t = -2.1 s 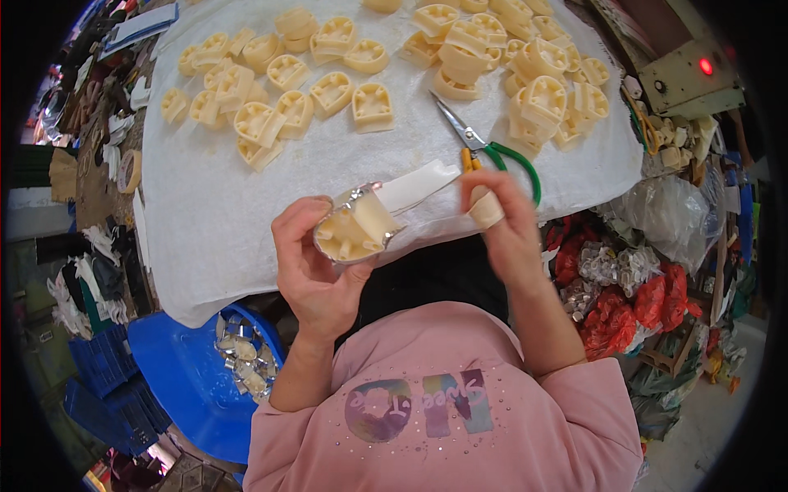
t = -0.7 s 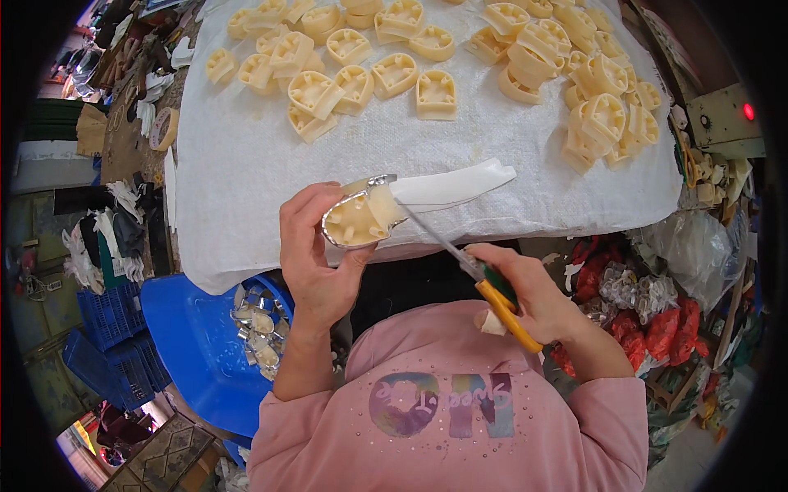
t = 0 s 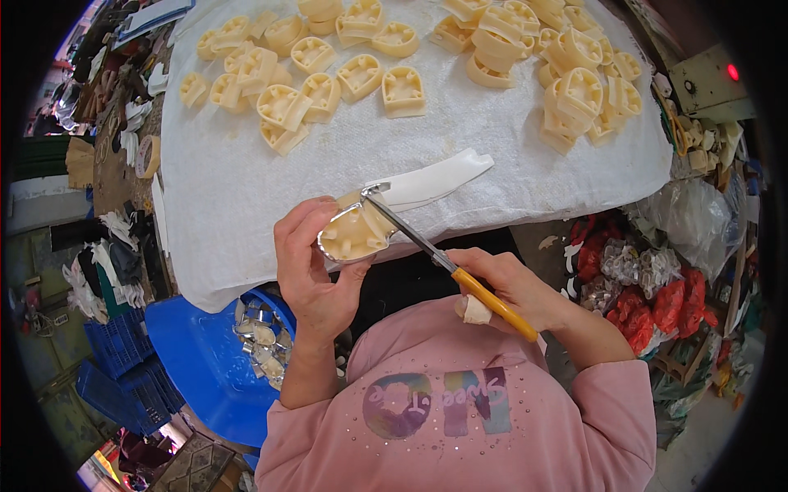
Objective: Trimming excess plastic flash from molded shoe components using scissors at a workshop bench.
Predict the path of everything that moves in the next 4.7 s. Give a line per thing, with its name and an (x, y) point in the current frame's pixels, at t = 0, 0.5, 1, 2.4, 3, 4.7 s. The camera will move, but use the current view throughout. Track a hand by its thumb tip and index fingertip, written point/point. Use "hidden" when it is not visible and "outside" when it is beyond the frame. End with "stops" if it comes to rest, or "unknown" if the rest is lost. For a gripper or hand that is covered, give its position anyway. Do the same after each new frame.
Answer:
scissors with green and yellow handles: (453, 267) (476, 270) (492, 264) (497, 213) (444, 165) (419, 118)
cream plastic heel with silver wrap: (355, 229) (337, 218) (344, 237) (337, 220) (326, 222) (322, 224)
left hand: (378, 249)/(330, 208) (358, 245)/(314, 194) (360, 271)/(335, 202) (350, 250)/(324, 198) (328, 251)/(305, 207) (327, 253)/(301, 211)
right hand: (448, 310)/(440, 259) (473, 305)/(460, 253) (510, 286)/(501, 238) (509, 246)/(493, 201) (433, 199)/(418, 125) (404, 145)/(370, 78)

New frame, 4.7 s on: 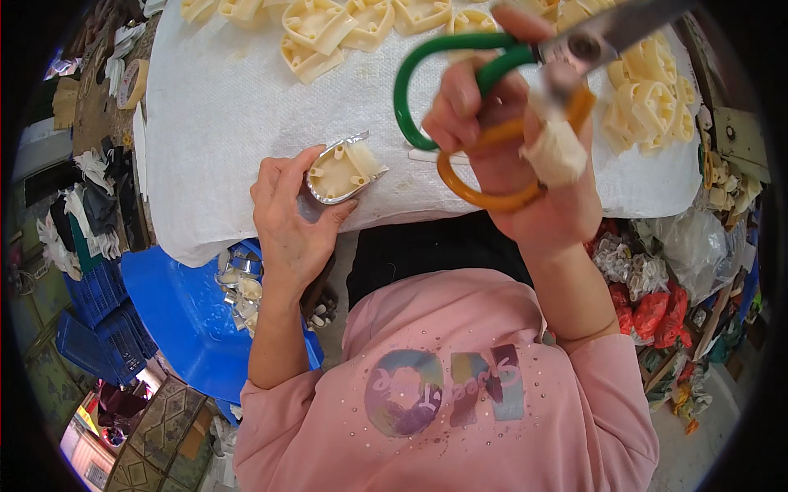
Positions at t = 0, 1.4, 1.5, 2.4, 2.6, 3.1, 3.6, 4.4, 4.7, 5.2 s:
scissors with green and yellow handles: (542, 80) (506, 120) (448, 120) (457, 60) (411, 79) (509, 68) (588, 124) (595, 128) (595, 128) (585, 122)
cream plastic heel with silver wrap: (342, 171) (343, 168) (342, 168) (343, 167) (344, 170) (346, 162) (284, 189) hidden hidden hidden
white-backed silver wrapping strip: (510, 149) (510, 149) (510, 149) (510, 149) (510, 149) (510, 149) (510, 149) (489, 146) (474, 145) (502, 153)
left hand: (343, 206)/(320, 153) (342, 198)/(321, 146) (345, 198)/(324, 146) (351, 201)/(325, 150) (344, 202)/(325, 146) (345, 197)/(323, 144) (301, 207)/(258, 177) (215, 260)/(183, 260) (380, 208)/(385, 180) (463, 211)/(488, 173)
right hand: (549, 113)/(494, 8) (484, 144)/(445, 58) (425, 156)/(399, 85) (451, 79)/(417, 5) (387, 106)/(369, 42) (491, 100)/(473, 23) (590, 175)/(603, 115) (492, 155)/(491, 134) (487, 161)/(490, 149) (557, 120)/(559, 111)

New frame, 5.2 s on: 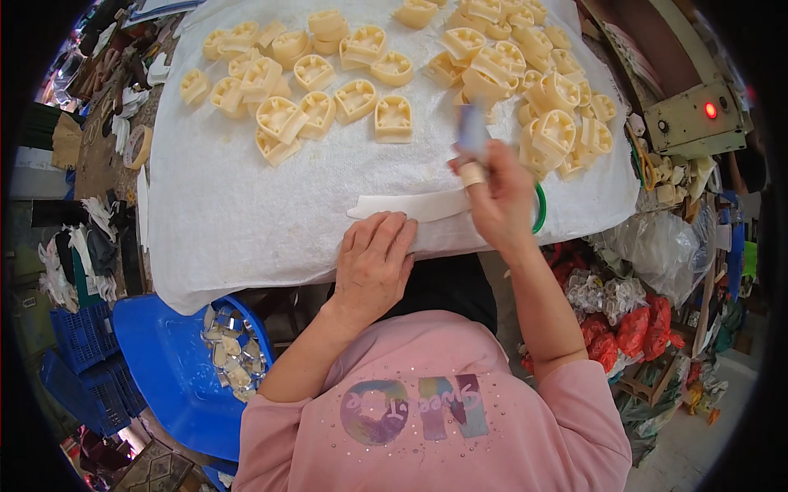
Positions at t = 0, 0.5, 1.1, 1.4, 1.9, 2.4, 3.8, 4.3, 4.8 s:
cream plastic heel block: (281, 118) (281, 118) (280, 119) (317, 99) (390, 247) (419, 254) (404, 242) (409, 241) (410, 255)
white-backed silver wrapping strip: (412, 205) (354, 212) (240, 232) (238, 230) (297, 227) (353, 232) (380, 240) (387, 247) (394, 254)
left hand: (403, 261)/(415, 226) (372, 230)/(399, 217) (239, 234)/(262, 195) (242, 230)/(267, 193) (311, 225)/(338, 191) (356, 235)/(393, 199) (365, 243)/(380, 232) (393, 259)/(383, 222) (383, 252)/(421, 228)
right hand: (464, 171)/(463, 164) (390, 233)/(381, 207) (328, 130)/(288, 117) (342, 113)/(326, 78) (411, 251)/(418, 214) (429, 249)/(431, 239) (427, 264)/(412, 251) (411, 260)/(409, 251) (430, 273)/(414, 256)

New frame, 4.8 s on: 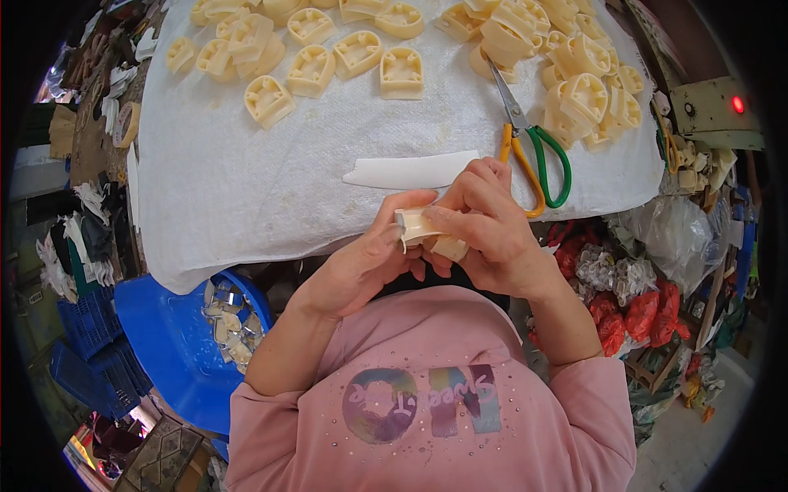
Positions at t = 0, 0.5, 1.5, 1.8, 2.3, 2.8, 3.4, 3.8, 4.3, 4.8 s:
cream plastic heel block: (421, 229) (418, 232) (410, 226) (403, 220) (420, 221) (427, 242) (413, 226) (396, 213) (424, 229) (417, 221)
white-backed silver wrapping strip: (401, 230) (404, 236) (397, 213) (391, 207) (401, 216) (413, 232) (418, 198) (422, 171) (438, 207) (419, 201)
left hand: (389, 225)/(433, 196) (415, 220)/(441, 196) (386, 224)/(389, 211) (374, 208)/(387, 206) (395, 228)/(392, 213) (425, 236)/(400, 244) (429, 252)/(416, 239) (389, 235)/(389, 232) (414, 252)/(421, 249) (408, 239)/(409, 240)
right hand: (443, 247)/(425, 230) (439, 252)/(423, 234) (436, 241)/(433, 229) (437, 233)/(434, 229) (441, 229)/(431, 211) (451, 248)/(433, 238) (435, 243)/(420, 234) (478, 237)/(484, 203) (489, 226)/(461, 208) (455, 230)/(437, 200)

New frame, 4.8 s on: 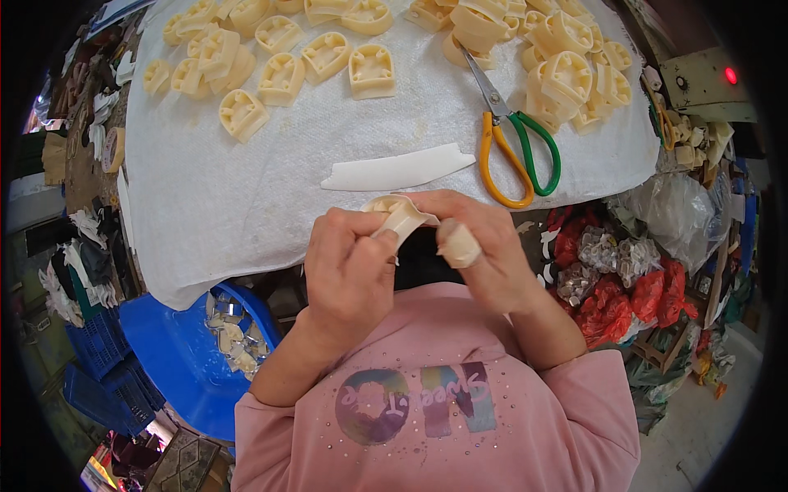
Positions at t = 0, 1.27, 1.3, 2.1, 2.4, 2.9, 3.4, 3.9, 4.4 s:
cream plastic heel block: (396, 221) (425, 222) (425, 221) (435, 221) (398, 205) (406, 214) (394, 227) (400, 237) (416, 243)
white-backed silver wrapping strip: (396, 200) (415, 211) (416, 210) (422, 219) (401, 212) (377, 193) (366, 209) (386, 207) hidden
left hand: (390, 240)/(389, 242) (414, 225)/(401, 217) (413, 222)/(400, 214) (425, 233)/(410, 220) (402, 229)/(384, 219) (364, 218)/(376, 132) (358, 195)/(389, 159) (355, 203)/(394, 157) (375, 196)/(392, 152)
right hand: (435, 228)/(415, 198) (442, 205)/(435, 188) (442, 204)/(435, 188) (443, 208)/(443, 205) (444, 223)/(436, 182) (421, 235)/(430, 142) (404, 258)/(407, 165) (417, 212)/(404, 169) (399, 216)/(384, 201)

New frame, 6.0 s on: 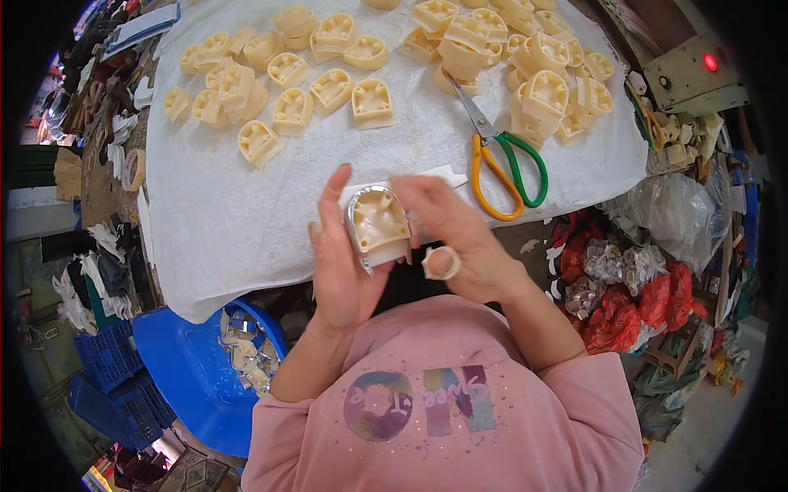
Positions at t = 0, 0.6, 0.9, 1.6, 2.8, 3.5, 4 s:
scissors with green and yellow handles: (492, 143) (492, 143) (492, 143) (492, 143) (492, 143) (487, 141) (461, 256)
cream plastic heel block: (378, 224) (405, 232) (413, 243) (405, 226) (400, 238) (352, 223) (329, 233)
white-backed silver wrapping strip: (355, 212) (402, 256) (407, 269) (424, 240) (372, 228) (351, 245) (328, 208)
left hand: (323, 221)/(350, 169) (409, 253)/(392, 196) (418, 261)/(402, 203) (422, 238)/(384, 199) (367, 248)/(393, 176) (360, 261)/(334, 182) (355, 261)/(314, 205)
right hand: (399, 271)/(382, 201) (431, 189)/(414, 182) (415, 214)/(419, 213) (440, 185)/(402, 185) (404, 217)/(379, 184) (510, 182)/(512, 143) (456, 283)/(462, 212)

